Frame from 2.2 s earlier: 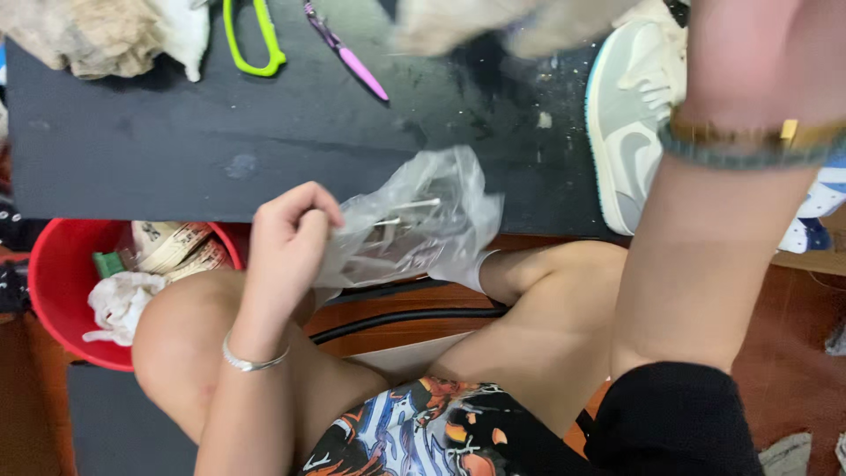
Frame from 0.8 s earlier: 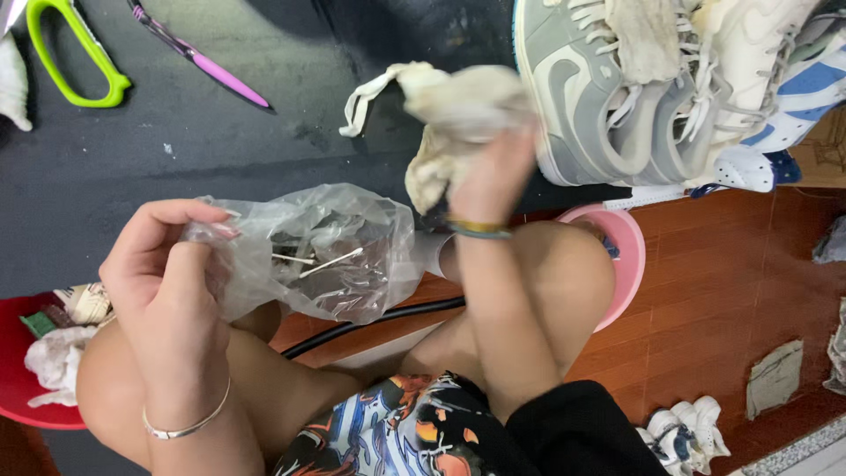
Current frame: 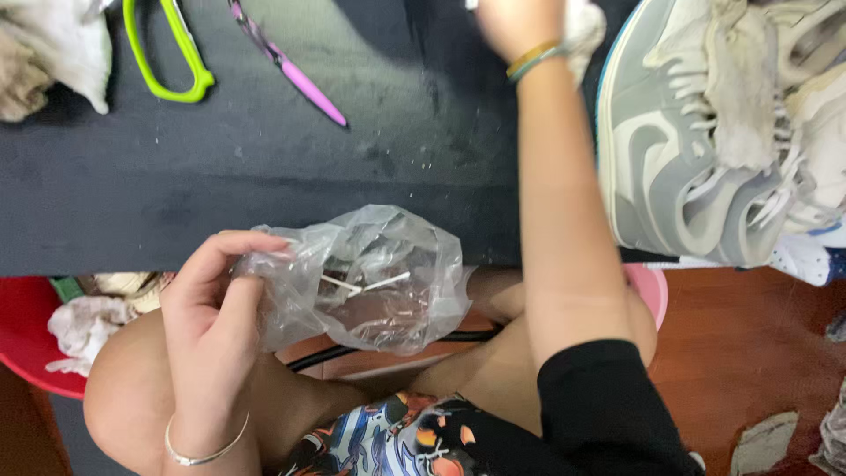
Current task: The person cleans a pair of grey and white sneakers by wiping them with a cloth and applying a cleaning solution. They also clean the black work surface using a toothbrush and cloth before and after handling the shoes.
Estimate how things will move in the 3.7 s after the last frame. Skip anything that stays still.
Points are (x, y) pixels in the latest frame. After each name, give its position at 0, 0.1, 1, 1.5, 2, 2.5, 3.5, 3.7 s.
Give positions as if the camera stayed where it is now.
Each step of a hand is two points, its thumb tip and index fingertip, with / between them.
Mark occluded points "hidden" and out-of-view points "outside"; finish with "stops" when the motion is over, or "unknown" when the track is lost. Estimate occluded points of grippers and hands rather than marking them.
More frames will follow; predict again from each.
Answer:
clear plastic bag with cotton swabs: (357, 280) (353, 273) (373, 282) (373, 287) (376, 284) (380, 285) (381, 279) (383, 278)
cream cloth with white strap: (540, 47) (543, 33) (517, 152) stops
dingy off-white rag: (740, 82) (740, 82) (740, 82) (740, 82) (740, 82) (718, 110) (438, 83) (438, 83)
grey and white sneaker: (661, 139) (661, 139) (661, 139) (657, 159) (615, 163) (637, 179) (637, 179) (624, 166)
grey and white sneaker: (760, 212) (760, 212) (760, 212) (798, 153) (749, 130) (769, 245) (769, 245) (732, 124)
left hand: (257, 277)/(279, 244) (250, 268)/(266, 235) (269, 257)/(290, 227) (272, 255)/(295, 227) (272, 257)/(295, 228) (275, 258)/(298, 229) (277, 252)/(301, 221) (280, 250)/(303, 220)

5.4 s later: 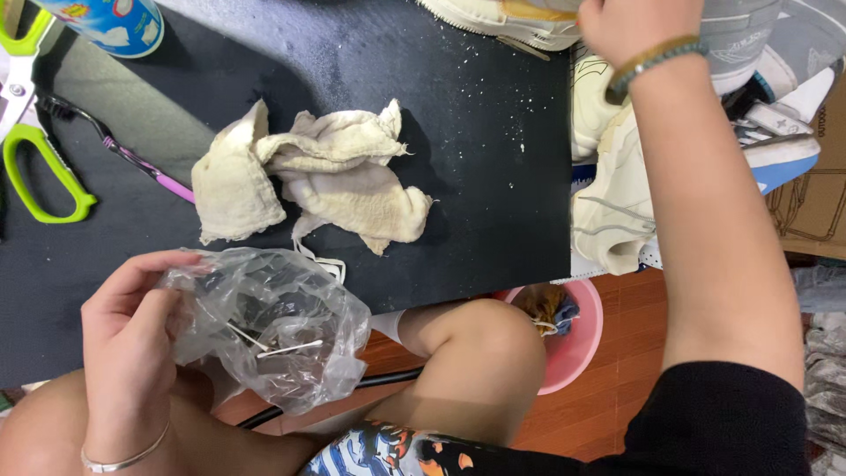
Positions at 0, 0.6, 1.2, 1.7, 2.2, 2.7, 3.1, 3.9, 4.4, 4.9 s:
clear plastic bag with cotton swabs: (271, 325) (280, 326) (292, 330) (292, 324) (293, 329) (294, 326) (296, 337) (297, 333) (298, 339) (294, 341)
grey and white sneaker: (727, 40) (705, 92) (705, 92) (705, 92) (705, 92) (705, 92) (705, 92) (705, 92) (663, 64) (588, 58)
grey and white sneaker: (800, 46) (816, 64) (816, 64) (816, 64) (816, 64) (816, 64) hidden hidden hidden hidden
white and mustard sneaker: (509, 20) (513, 46) (469, 90) (460, 83) (501, 43) outside (814, 30) (769, 59) stops
white and mustard sneaker: hidden hidden (510, 11) (507, 9) (597, 89) outside outside outside stops
left hand: (178, 295)/(194, 263) (191, 289)/(207, 259) (211, 291)/(229, 261) (208, 288)/(226, 258) (208, 286)/(225, 256) (211, 283)/(230, 253) (211, 292)/(227, 265) (213, 297)/(228, 266) (211, 300)/(226, 271) (208, 303)/(225, 271)
right hand: (610, 30)/outside (549, 75)/(570, 17) (568, 94)/(585, 5) (539, 59)/(534, 41) (662, 15)/(677, 2) outside outside (559, 125)/(561, 94) (605, 78)/(603, 40) (528, 112)/(536, 68)

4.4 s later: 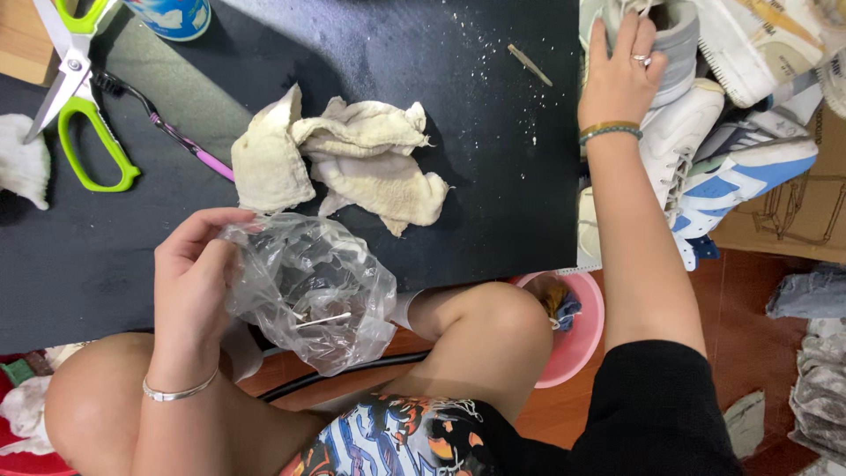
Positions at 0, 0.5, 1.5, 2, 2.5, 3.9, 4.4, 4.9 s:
clear plastic bag with cotton swabs: (311, 291) (307, 293) (279, 306) (248, 343) (284, 337) (204, 294) (104, 291) (73, 306)
dingy off-white rag: (301, 143) (301, 143) (301, 143) (301, 143) (312, 140) (439, 42) (461, 223) outside
grey and white sneaker: (654, 46) (588, 46) (588, 46) (588, 46) (588, 46) (588, 46) (588, 46) hidden
small thin metal tool: (530, 65) (530, 65) (387, 157) outside hidden hidden hidden hidden
left hand: (231, 247)/(247, 220) (228, 249)/(247, 219) (196, 272)/(210, 242) (168, 314)/(177, 283) (227, 303)/(236, 289) (203, 288)/(137, 229) (176, 355)/(80, 309) outside
right hand: (601, 72)/(600, 35) (530, 100)/(539, 59) (426, 161)/(426, 157) (93, 106)/(70, 83) (189, 179)/(196, 155) (452, 92)/(506, 62) (468, 303)/(483, 239) outside

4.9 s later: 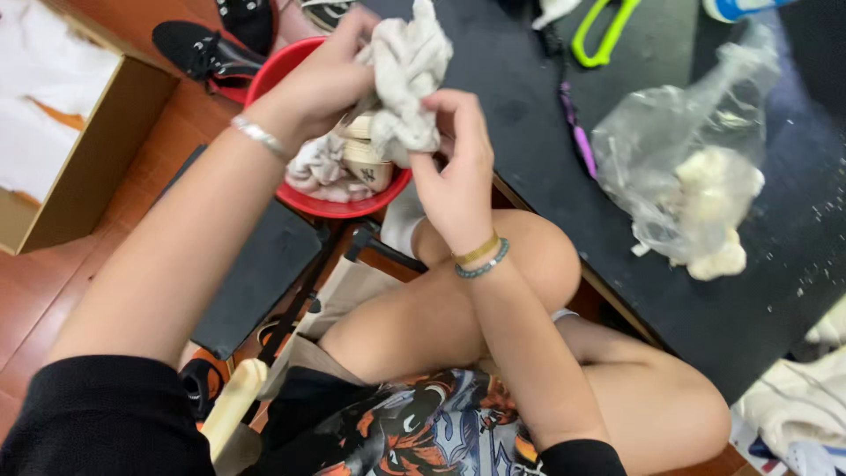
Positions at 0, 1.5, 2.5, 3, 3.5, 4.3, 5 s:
dingy off-white rag: (403, 82) (332, 102) (320, 122) (320, 115) (343, 112) (357, 116) (341, 130)
left hand: (411, 69)/(405, 40) (307, 106)/(309, 92) (309, 108)/(314, 99) (312, 105)/(306, 77) (326, 116)/(330, 92) (353, 89)/(351, 103) (348, 129)/(355, 84)
right hand: (418, 135)/(430, 96) (382, 120)/(389, 95) (334, 127)/(338, 119) (327, 122)/(331, 106) (343, 96)/(343, 108) (397, 105)/(362, 91) (352, 117)/(327, 127)

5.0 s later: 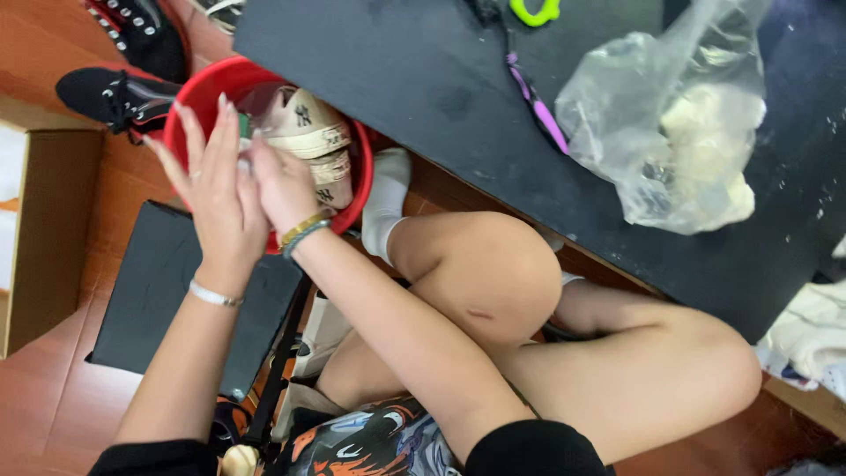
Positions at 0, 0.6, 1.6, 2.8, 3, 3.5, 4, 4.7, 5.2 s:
dingy off-white rag: (249, 156) (179, 109) (469, 57) (450, 91) stops
purple and black toothbrush: (525, 86) (525, 86) (636, 197) (740, 184) (755, 173) (769, 165) (716, 180) (713, 217) (750, 227)
left hand: (243, 161)/(232, 107) (180, 121)/(187, 106) (557, 82)/outside (594, 125)/(604, 123) (601, 131)/(609, 125) (596, 132)/(599, 128) (583, 134)/(586, 133) (578, 129)/(575, 132) (576, 141)/(586, 132)
right hand: (260, 135)/(238, 154) (250, 92)/(266, 39) (645, 182)/(692, 140) (732, 191)/(750, 196) (753, 185)/(753, 191) (753, 172)/(723, 202) (727, 186)/(709, 222) (706, 228)/(688, 252) (747, 238)/(739, 244)

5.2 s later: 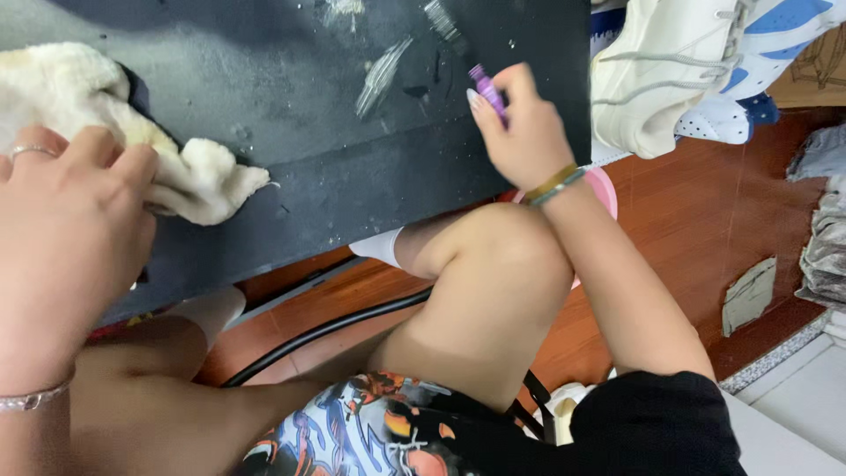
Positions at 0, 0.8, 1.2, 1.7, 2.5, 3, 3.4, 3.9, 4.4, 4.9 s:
clear plastic bag with cotton swabs: outside outside outside outside outside outside (119, 34) (22, 99) stops
cream cloth with white strap: (119, 119) (143, 138) (141, 165) (99, 171) outside outside outside (75, 182) outside outside
purple and black toothbrush: (481, 79) (414, 66) (376, 47) (421, 17) (237, 53) outside outside stops
left hand: (132, 210)/(130, 192) (145, 238)/(162, 213) (128, 255)/(151, 232) (101, 263)/(136, 217) outside outside outside outside (125, 87)/outside (158, 88)/(183, 9)
right hand: (487, 94)/(497, 100) (419, 94)/(441, 106) (370, 77)/(396, 102) (398, 68)/(429, 94) (251, 93)/(183, 23) (202, 72)/outside (199, 196)/(121, 173) (206, 195)/(146, 178) outside outside

